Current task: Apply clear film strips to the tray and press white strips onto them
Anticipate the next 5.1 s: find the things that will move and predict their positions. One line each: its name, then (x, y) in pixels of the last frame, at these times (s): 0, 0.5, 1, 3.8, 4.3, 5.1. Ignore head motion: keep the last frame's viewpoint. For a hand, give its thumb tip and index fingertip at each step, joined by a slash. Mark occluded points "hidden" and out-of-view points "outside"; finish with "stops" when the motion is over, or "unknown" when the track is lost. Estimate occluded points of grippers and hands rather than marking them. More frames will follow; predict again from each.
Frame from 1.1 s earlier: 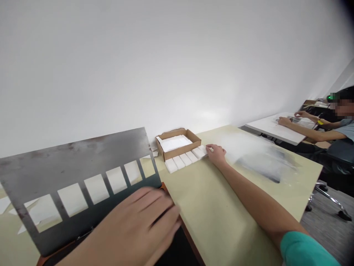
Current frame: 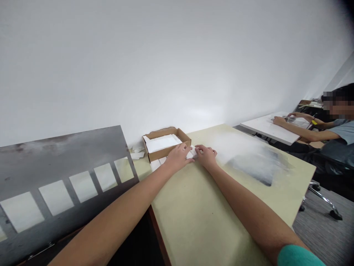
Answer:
white strip in glossy film: (194, 151) (194, 151) (193, 151) (192, 158) stops
left hand: (191, 157)/(190, 150) (189, 157)/(187, 151) (190, 158)/(187, 151) outside unknown

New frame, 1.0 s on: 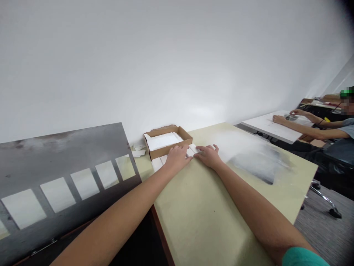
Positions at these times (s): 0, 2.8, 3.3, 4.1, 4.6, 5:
white strip in glossy film: (194, 149) (194, 156) stops
left hand: (191, 156)/(188, 149) outside unknown

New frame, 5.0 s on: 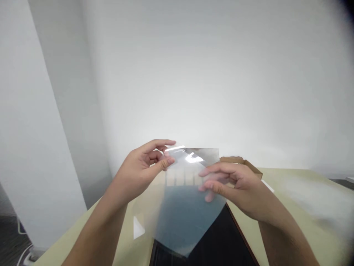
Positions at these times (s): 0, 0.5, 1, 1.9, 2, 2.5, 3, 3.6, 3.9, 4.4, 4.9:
large translucent film sheet: (178, 199) (173, 193) (177, 208) (175, 212) (172, 211) (171, 196) (171, 195) (177, 193) (176, 205) (180, 234) (181, 242)
left hand: (174, 157)/(173, 143) (158, 155)/(158, 149) (152, 211)/(172, 192) (188, 170)/(188, 168) (186, 172)/(186, 170) (183, 170)/(183, 162) (180, 168)/(182, 165) (177, 177)/(189, 180) (180, 180)/(191, 181) (185, 192)/(195, 200) (189, 202)/(198, 205)
right hand: (205, 181)/(200, 175) (217, 162)/(218, 164) (217, 159)/(216, 162) (203, 171)/(193, 165) (200, 173)/(191, 165) (195, 179)/(188, 162) (198, 180)/(188, 162) (200, 184)/(192, 183) (198, 185)/(194, 183) (201, 195)/(199, 203) (207, 207)/(206, 214)

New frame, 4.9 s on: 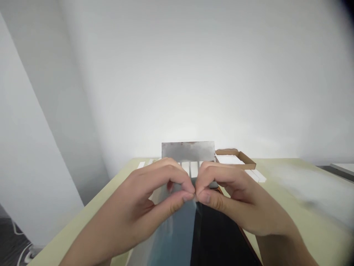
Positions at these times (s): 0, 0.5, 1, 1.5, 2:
large translucent film sheet: (170, 233) (186, 215) (194, 223) (199, 233) (201, 236)
left hand: (182, 193)/(190, 196) (182, 189)/(204, 189) (183, 188)/(204, 189) (188, 189)/(212, 190) (171, 184)/(195, 196)
right hand: (199, 197)/(198, 203) (200, 186)/(200, 195) (201, 175)/(201, 191) (207, 175)/(207, 194) (209, 187)/(219, 208)

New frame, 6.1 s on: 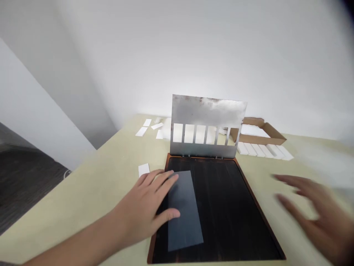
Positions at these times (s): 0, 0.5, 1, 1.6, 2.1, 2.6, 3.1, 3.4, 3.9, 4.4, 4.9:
large translucent film sheet: hidden hidden hidden hidden hidden hidden (295, 204) (295, 204) (323, 222) hidden hidden
clear film strip: (176, 211) (175, 216) (166, 218) (169, 200) (172, 193) (173, 194) (172, 195) (176, 196) (191, 245) stops
clear film strip: (191, 208) (192, 209) (191, 200) (187, 195) (187, 192) (188, 192) (188, 201) stops
left hand: (178, 214)/(181, 181) (179, 222)/(178, 177) (172, 214)/(177, 174) (171, 189)/(178, 168) (171, 182)/(176, 167) (171, 180)/(174, 167) (170, 180)/(173, 164) (171, 181)/(178, 165) (170, 177)/(184, 169) (313, 145)/(315, 126) (285, 153)/(298, 162)

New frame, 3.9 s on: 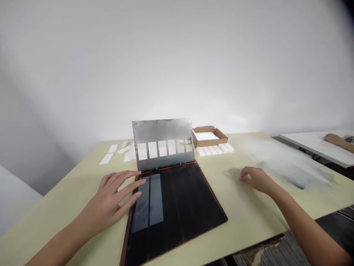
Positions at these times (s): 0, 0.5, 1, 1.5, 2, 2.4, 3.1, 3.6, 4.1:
large translucent film sheet: (242, 188) (165, 173) (155, 185) (165, 197) (167, 216) hidden (166, 206) (178, 230) hidden
left hand: (135, 194)/(146, 183) (170, 148)/(176, 139) (165, 153)/(172, 156) (170, 160)/(176, 161) (159, 166)/(176, 176) (161, 172)/(181, 166) (160, 166)/(177, 168) (153, 176)/(175, 191) (158, 172)/(195, 177)
right hand: (238, 176)/(241, 177) (185, 154)/(181, 149) (173, 151)/(172, 159) (172, 167)/(174, 167) (176, 166)/(176, 175) (177, 166)/(178, 177) (168, 172)/(172, 173) (176, 173)/(181, 182) (181, 167)/(182, 179)

